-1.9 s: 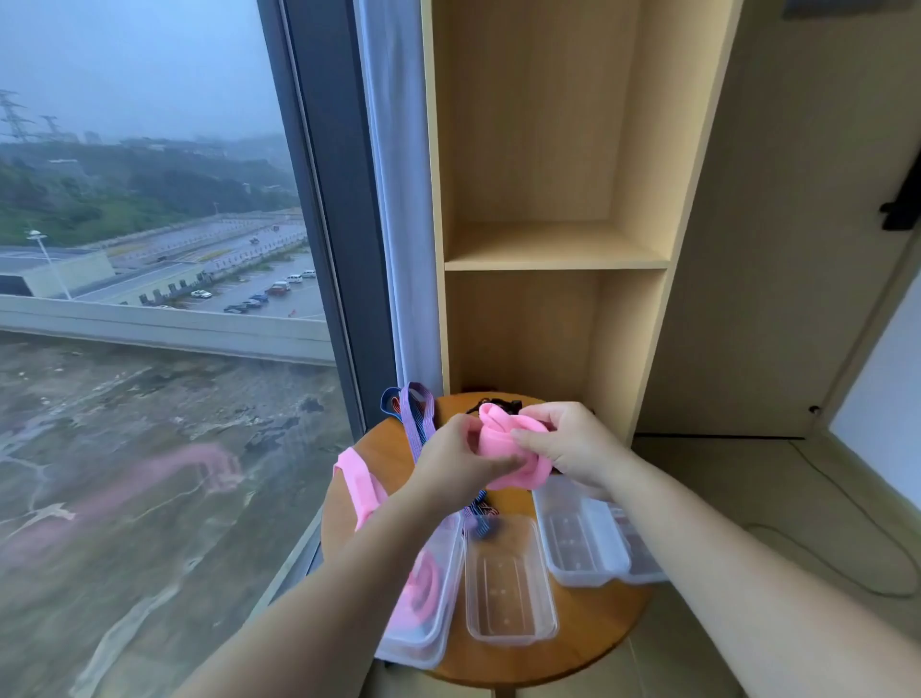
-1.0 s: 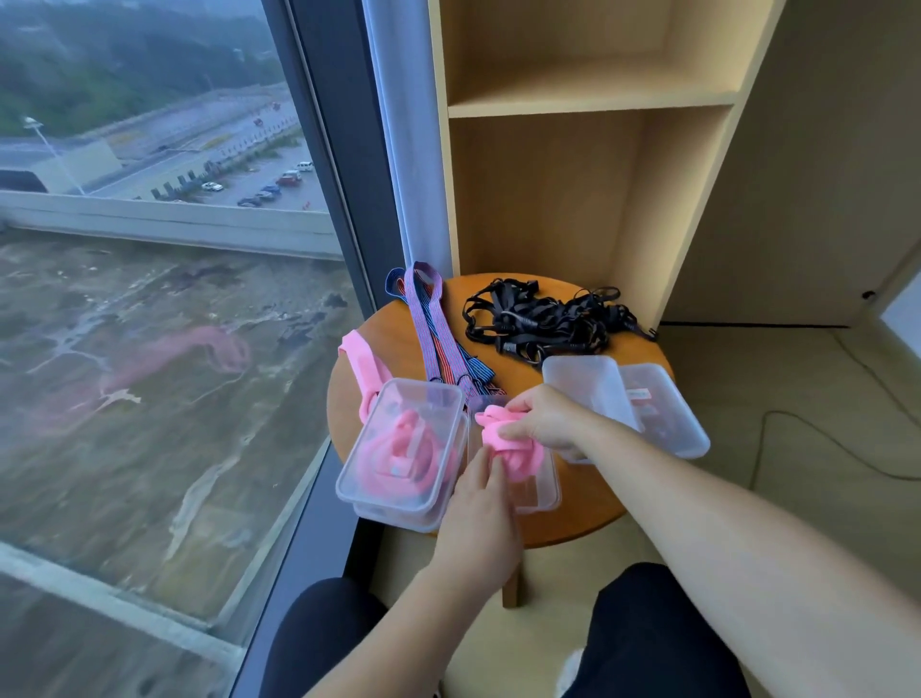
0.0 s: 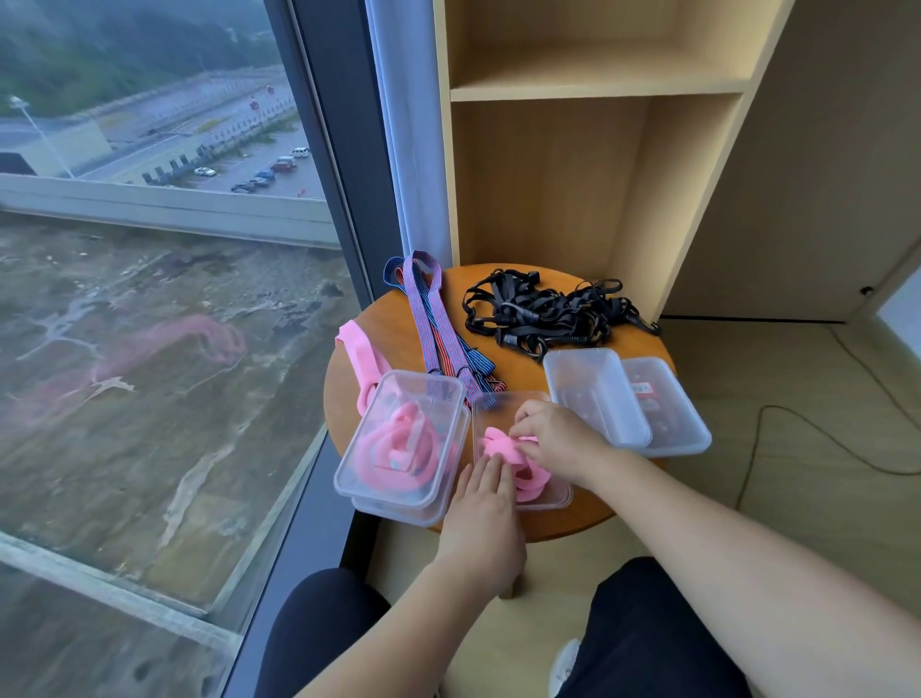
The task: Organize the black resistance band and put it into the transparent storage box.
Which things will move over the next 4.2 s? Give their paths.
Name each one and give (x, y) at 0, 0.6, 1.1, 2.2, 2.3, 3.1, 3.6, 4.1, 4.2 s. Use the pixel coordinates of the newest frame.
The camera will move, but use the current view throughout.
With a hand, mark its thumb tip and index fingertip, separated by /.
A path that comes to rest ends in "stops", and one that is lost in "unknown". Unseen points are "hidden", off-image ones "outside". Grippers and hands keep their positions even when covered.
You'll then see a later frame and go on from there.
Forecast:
transparent box lid: (665, 406) (665, 406) (672, 406) (664, 402) (665, 398) (686, 353) (530, 438) (532, 439) (539, 436)
left hand: (505, 508)/(504, 444) (501, 498)/(518, 455) (539, 488)/(550, 456) (600, 431)/(605, 403) (600, 430)/(605, 402) (568, 445)/(574, 410) (489, 515)/(500, 459) (510, 490)/(518, 457) (515, 486)/(519, 451)
right hand: (515, 436)/(508, 431) (528, 401)/(519, 401) (702, 427)/(696, 433) (706, 421)/(695, 421) (703, 418)/(690, 415) (733, 383)/(723, 352) (575, 452)/(570, 422) (583, 433)/(588, 450) (589, 429)/(589, 444)

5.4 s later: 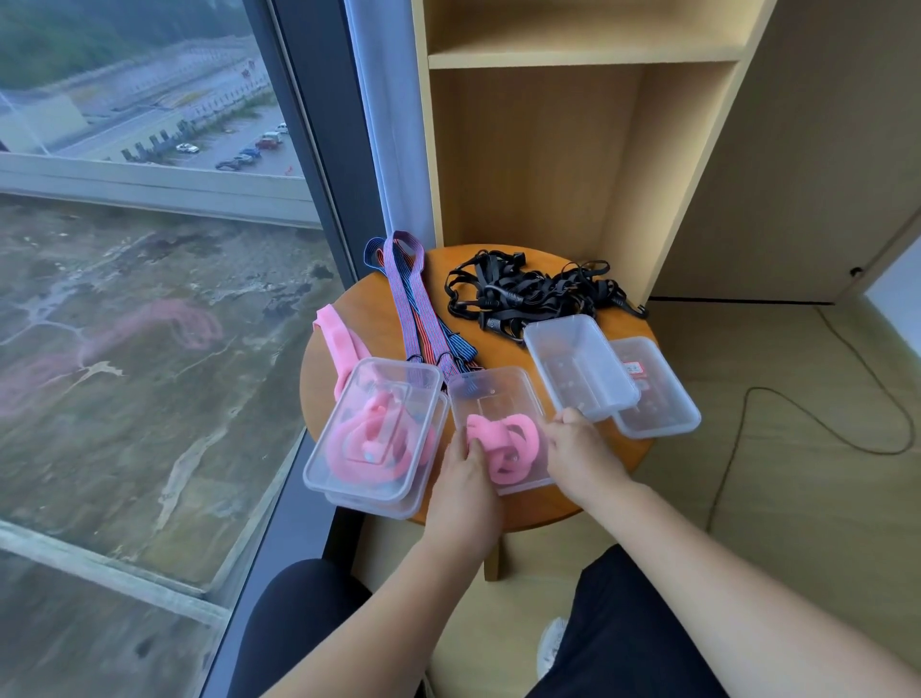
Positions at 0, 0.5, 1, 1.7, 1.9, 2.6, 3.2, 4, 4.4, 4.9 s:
pink resistance band: (505, 445) (505, 445) (505, 445) (505, 445) (516, 452) (423, 401) (348, 427) (370, 403) (355, 282) (350, 254)
transparent storage box: (501, 433) (501, 433) (501, 433) (501, 433) (511, 439) (433, 387) (358, 409) (376, 390) (360, 275) (353, 248)
transparent box lid: (499, 423) (497, 416) (504, 426) (509, 426) (509, 428) (434, 372) (360, 399) (377, 382) (358, 264) (351, 242)
stack of filled lidded clear boxes: (376, 436) (376, 436) (376, 436) (376, 436) (376, 436) (376, 436) (376, 436) (389, 466) (385, 356) (371, 311)
left hand: (471, 475)/(476, 421) (476, 464)/(479, 419) (485, 463)/(482, 416) (481, 479)/(495, 421) (481, 484)/(496, 421) (368, 416)/(403, 393) (299, 420)/(311, 386) (335, 389)/(366, 399) (324, 284)/(358, 300) (328, 254)/(351, 269)
right hand: (560, 447)/(542, 453) (529, 443)/(498, 396) (481, 414)/(479, 380) (558, 447)/(542, 430) (555, 440)/(531, 427) (487, 383)/(492, 400) (400, 415)/(417, 381) (413, 375)/(400, 380) (386, 252)/(377, 291) (370, 229)/(364, 259)

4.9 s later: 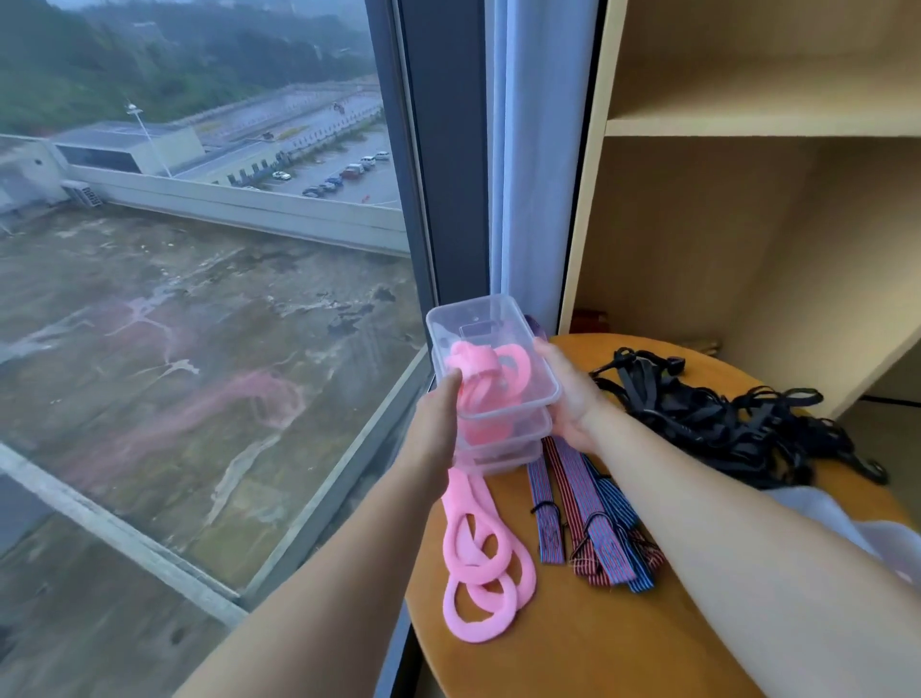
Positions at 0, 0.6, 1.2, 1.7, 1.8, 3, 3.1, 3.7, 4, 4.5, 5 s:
stack of filled lidded clear boxes: (497, 435) (516, 425) stops
pink resistance band: (481, 550) (481, 550) (481, 550) (481, 550) (481, 550) (481, 550) (481, 550) (481, 550) (481, 550) (464, 532) (454, 508)
transparent storage box: (813, 508) (813, 508) (813, 508) (809, 565) (809, 576) (857, 580) (829, 593) outside outside outside outside
nested empty clear boxes: (817, 512) (817, 512) (817, 512) (814, 579) (814, 589) (847, 649) (847, 628) stops
left hand: (461, 370)/(481, 384) (487, 368)/(482, 384) (481, 555)/(481, 534) (505, 609)/(491, 602) (490, 624)/(490, 596) (510, 638)/(515, 585) (524, 641)/(528, 590) outside/(601, 645) (530, 677)/(556, 617) (496, 614)/(486, 580) (479, 554)/(474, 546)
right hand: (519, 340)/(494, 366) (559, 331)/(536, 369) (645, 528)/(639, 549) outside/(818, 672) outside/(806, 689) (856, 680)/(848, 691) outside outside outside (528, 592)/(535, 588) (535, 564)/(541, 564)

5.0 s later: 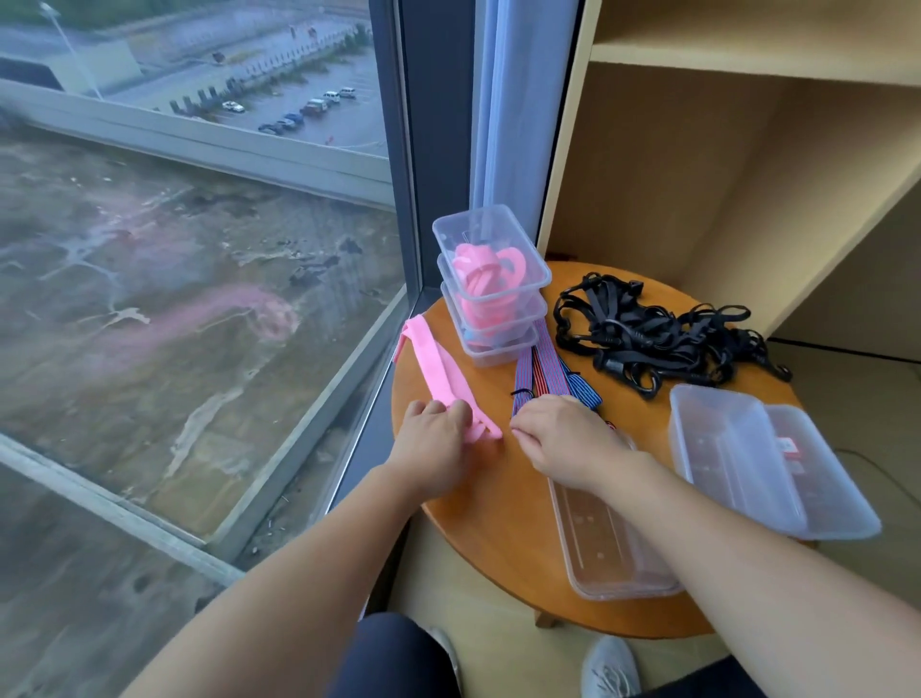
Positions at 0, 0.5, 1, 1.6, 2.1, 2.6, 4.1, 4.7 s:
pink resistance band: (448, 383) (392, 266) (472, 353) (489, 295) (567, 354) (564, 272) (745, 259) (724, 325)
left hand: (466, 426)/(461, 422) (368, 205)/(359, 179) (458, 59)/(405, 57) outside/(580, 11) outside outside/(657, 22) outside unknown
right hand: (514, 425)/(517, 430) (468, 304)/(460, 310) (469, 61)/(481, 100) outside outside outside unknown

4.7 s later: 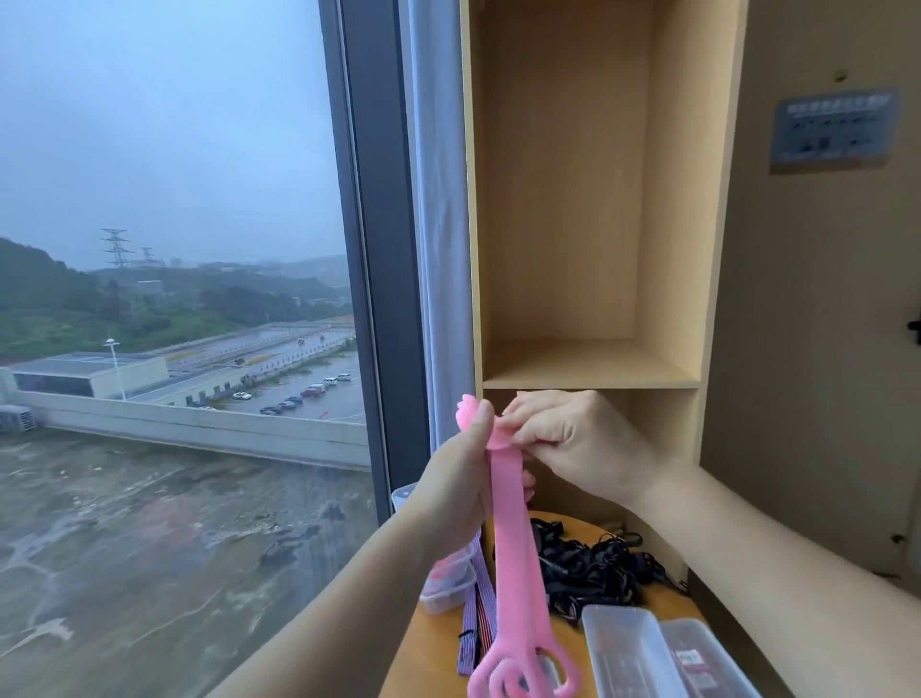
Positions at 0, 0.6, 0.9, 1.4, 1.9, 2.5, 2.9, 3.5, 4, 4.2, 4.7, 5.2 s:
pink resistance band: (512, 540) (510, 508) (535, 529) (537, 530) (542, 546) (539, 544) (529, 534) (529, 557) (524, 554) (522, 553) (515, 588) (531, 607)
left hand: (496, 401)/(535, 429) (507, 430)/(515, 422) (494, 473)/(519, 447) (517, 496)/(519, 453) (522, 506)/(513, 461) (527, 509)/(499, 449) (500, 469)/(497, 460) (509, 512)/(513, 465) (520, 539)/(514, 509) (510, 546)/(504, 507) (520, 591)/(516, 560) (505, 603)/(503, 557)
right hand: (514, 435)/(505, 436) (512, 431)/(469, 462) (526, 421)/(496, 486) (515, 455)/(514, 490) (506, 460)/(502, 498) (522, 462)/(521, 493) (512, 462)/(495, 500) (501, 480)/(490, 520) (502, 521)/(491, 538) (503, 515)/(494, 548) (503, 568)/(494, 591) (500, 575)/(530, 630)

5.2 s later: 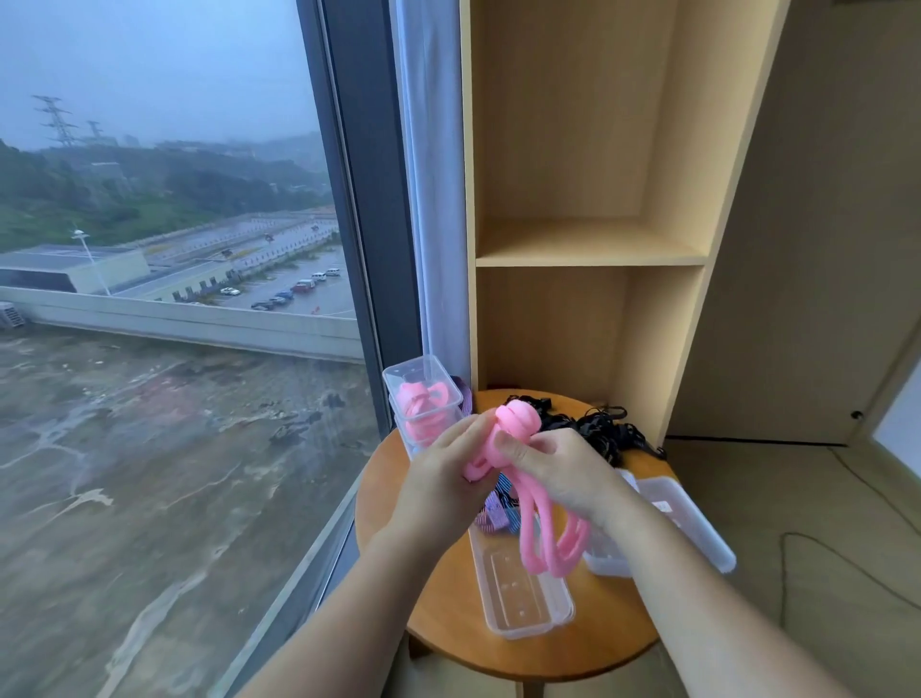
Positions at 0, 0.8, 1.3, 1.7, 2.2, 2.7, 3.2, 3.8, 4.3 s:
pink resistance band: (521, 463) (514, 485) (501, 478) (497, 467) (507, 455) (488, 454) (485, 451) (501, 498) (518, 540)
left hand: (496, 460)/(494, 419) (503, 499)/(505, 457) (502, 492)/(483, 458) (486, 477)/(462, 465) (508, 467)/(494, 433) (481, 437)/(480, 429) (486, 429)/(479, 421) (501, 502)/(484, 470) (534, 567)/(495, 517)
right hand: (491, 434)/(519, 483) (497, 514)/(495, 493) (527, 492)/(514, 484) (513, 441)/(504, 464) (525, 445)/(497, 434) (494, 459)/(474, 435) (497, 459)/(476, 420) (523, 500)/(494, 469) (534, 546)/(502, 525)

